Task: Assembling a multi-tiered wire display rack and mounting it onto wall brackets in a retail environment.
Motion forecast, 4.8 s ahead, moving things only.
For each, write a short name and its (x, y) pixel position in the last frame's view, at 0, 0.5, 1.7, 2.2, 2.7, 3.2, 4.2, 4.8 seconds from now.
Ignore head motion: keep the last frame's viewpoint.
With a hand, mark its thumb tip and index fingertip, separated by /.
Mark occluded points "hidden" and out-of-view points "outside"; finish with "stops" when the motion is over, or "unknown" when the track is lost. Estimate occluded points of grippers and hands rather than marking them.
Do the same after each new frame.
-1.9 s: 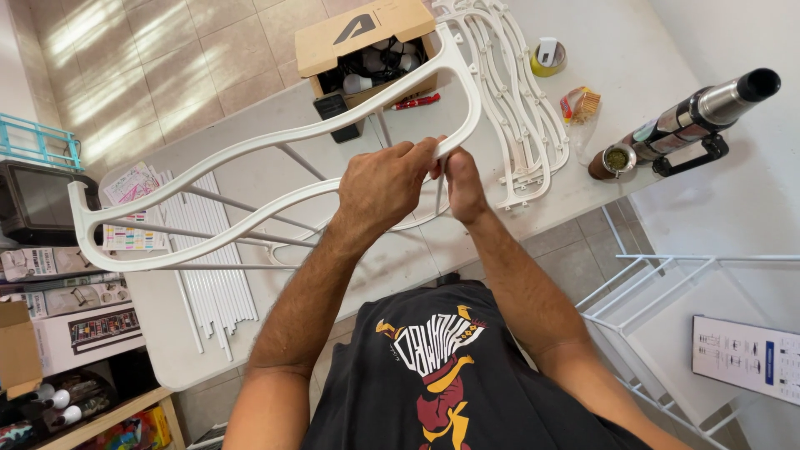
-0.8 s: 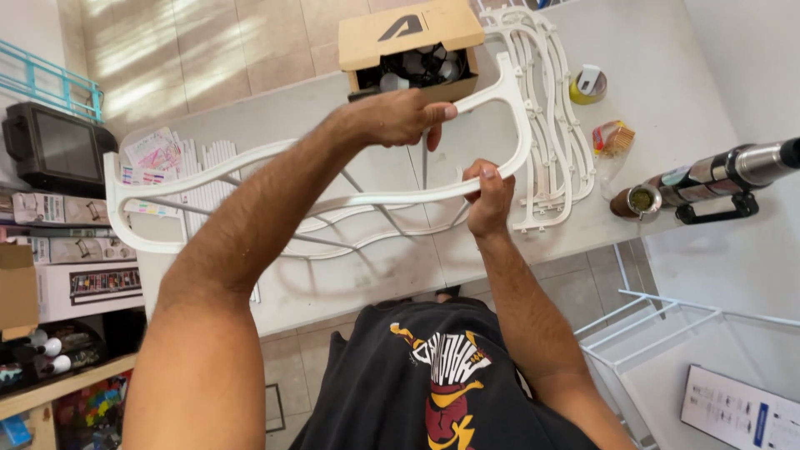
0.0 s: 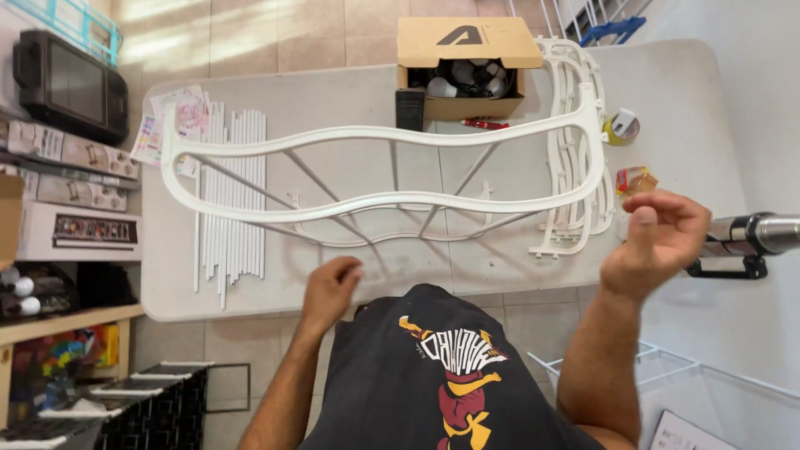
white tiered wire rack: (385, 190) (378, 187) (412, 177) (418, 215) (433, 207) (426, 211) (399, 200) (398, 199)
left hand: (359, 272)/(358, 261) (360, 242)/(359, 230) (214, 239)/(252, 227) (136, 188)/(165, 126) (218, 156)/(213, 121) (191, 154)/(194, 121) (224, 197)/(241, 198) (241, 238)/(261, 207)
right hand: (639, 204)/(653, 200) (420, 204)/(435, 188) (621, 203)/(572, 191) (666, 155)/(624, 105) (634, 120)/(604, 92) (638, 112)/(614, 88) (546, 228)/(547, 220) (542, 221)/(540, 219)

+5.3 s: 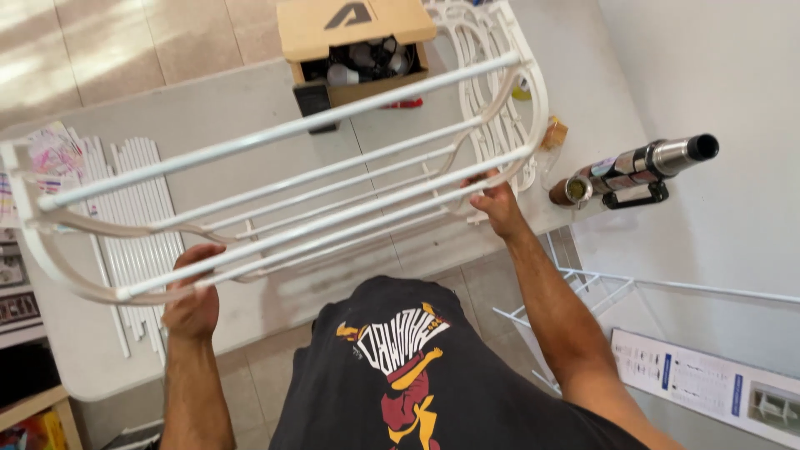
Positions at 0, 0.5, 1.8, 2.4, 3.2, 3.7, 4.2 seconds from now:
white tiered wire rack: (319, 200) (335, 202) (341, 167) (323, 189) (298, 190) (304, 182) (323, 165)
left hand: (202, 294)/(203, 247) (176, 239)/(180, 211) (170, 214)/(184, 207) (89, 269)/(155, 259) (39, 381)/(103, 334) (82, 357)/(145, 318) (149, 376)/(138, 340)
right hand: (465, 197)/(470, 181) (524, 187)/(514, 136) (476, 143)/(467, 150) (525, 101)/(485, 137) (560, 179)/(527, 158) (546, 188)/(512, 194) (559, 217)/(516, 224)

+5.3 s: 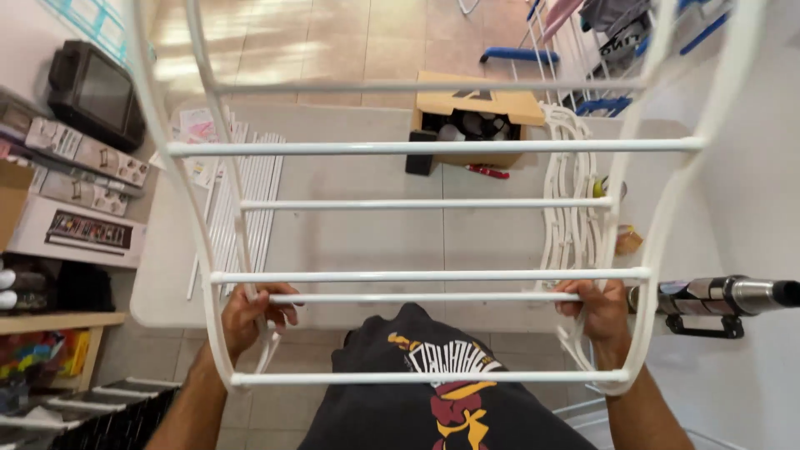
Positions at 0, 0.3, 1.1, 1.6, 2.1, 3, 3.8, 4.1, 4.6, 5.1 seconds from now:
white tiered wire rack: (431, 200) (435, 189) (426, 162) (427, 117) (438, 89) (428, 99) (441, 107) (449, 142) (454, 180) (432, 171)
left hand: (264, 290)/(288, 295) (224, 255)/(264, 266) (105, 268)/(149, 229) (185, 274)/(212, 286) (174, 264)/(228, 261) (164, 173)/(202, 196) (50, 282)/(174, 218) (118, 164)/(178, 120) (211, 165)/(206, 148) (173, 175)/(201, 137)
right hand: (578, 275)/(567, 289) (615, 248)/(585, 268) (638, 195)/(610, 221) (729, 214)/(701, 184) (697, 230)/(667, 237) (685, 145)/(673, 151) (774, 207)/(707, 213) outside/(787, 127) (735, 173)/(659, 162) (684, 137)/(639, 146)

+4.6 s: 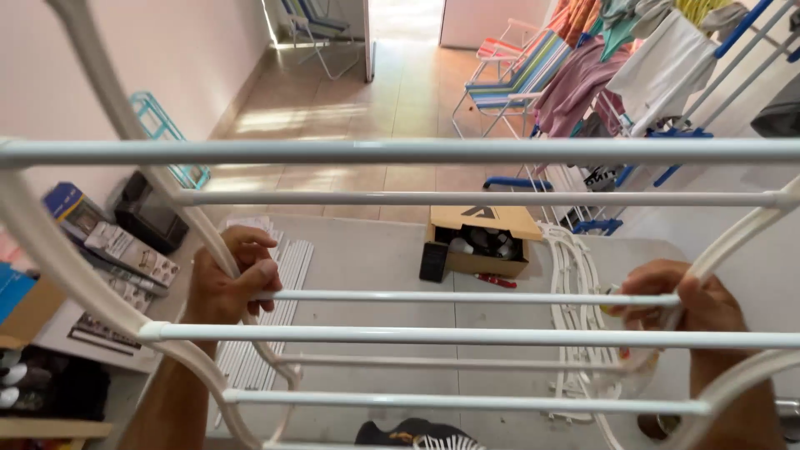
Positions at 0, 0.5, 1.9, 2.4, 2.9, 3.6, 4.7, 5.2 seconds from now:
white tiered wire rack: (462, 281) (445, 273) (440, 285) (429, 292) (442, 319) (436, 328) outside outside
left hand: (274, 264)/(273, 251) (249, 269)/(270, 243) (235, 338)/(275, 330) (128, 296)/(210, 243) (229, 299)/(267, 304) (161, 315)/(204, 229) outside unknown
right hand: (684, 281)/(627, 273) (639, 253)/(609, 259) (678, 327)/(630, 334) (762, 293)/(731, 243) (701, 310)/(653, 307) (747, 320)/(664, 255) (516, 329)/(497, 285) (291, 356)/(333, 374)

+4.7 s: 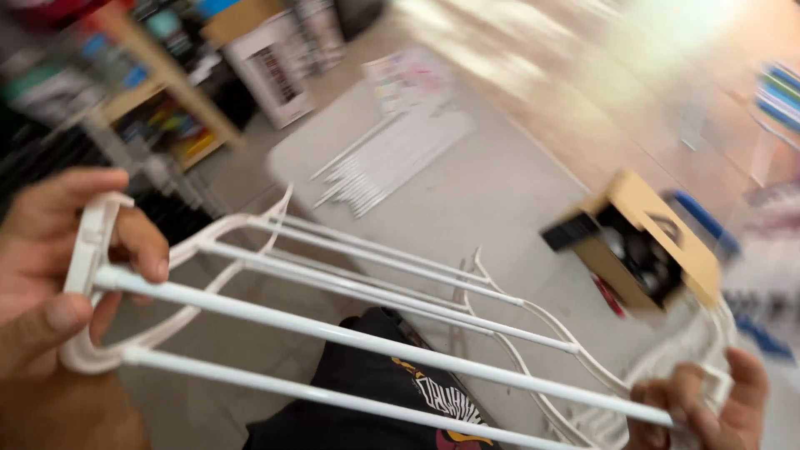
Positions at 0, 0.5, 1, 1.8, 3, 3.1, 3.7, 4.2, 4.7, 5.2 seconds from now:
white tiered wire rack: (381, 319) (162, 375) outside outside outside outside outside outside outside outside
left hand: (78, 305)/(114, 178) outside outside outside outside outside outside outside outside outside
right hand: (714, 411)/(739, 353) (454, 230)/(485, 280) outside outside outside outside outside outside outside (27, 85)/(22, 59)

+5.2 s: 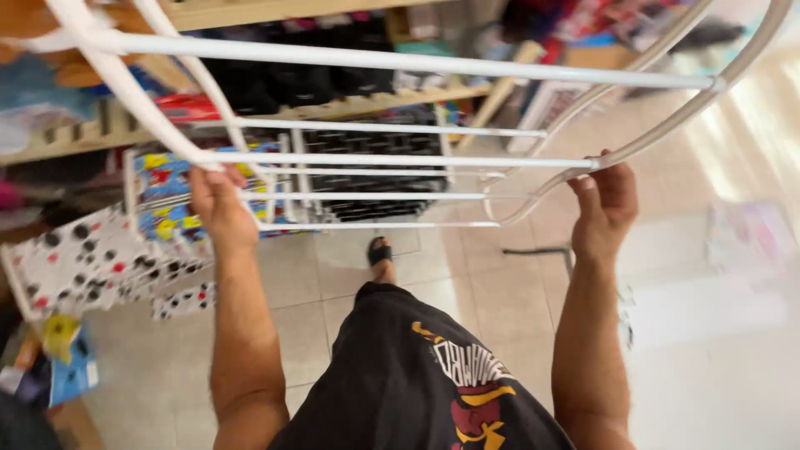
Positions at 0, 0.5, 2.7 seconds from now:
white tiered wire rack: (400, 144) outside outside
left hand: (210, 177)/(221, 162) outside outside
right hand: (585, 178)/(605, 156) outside/(587, 439) outside

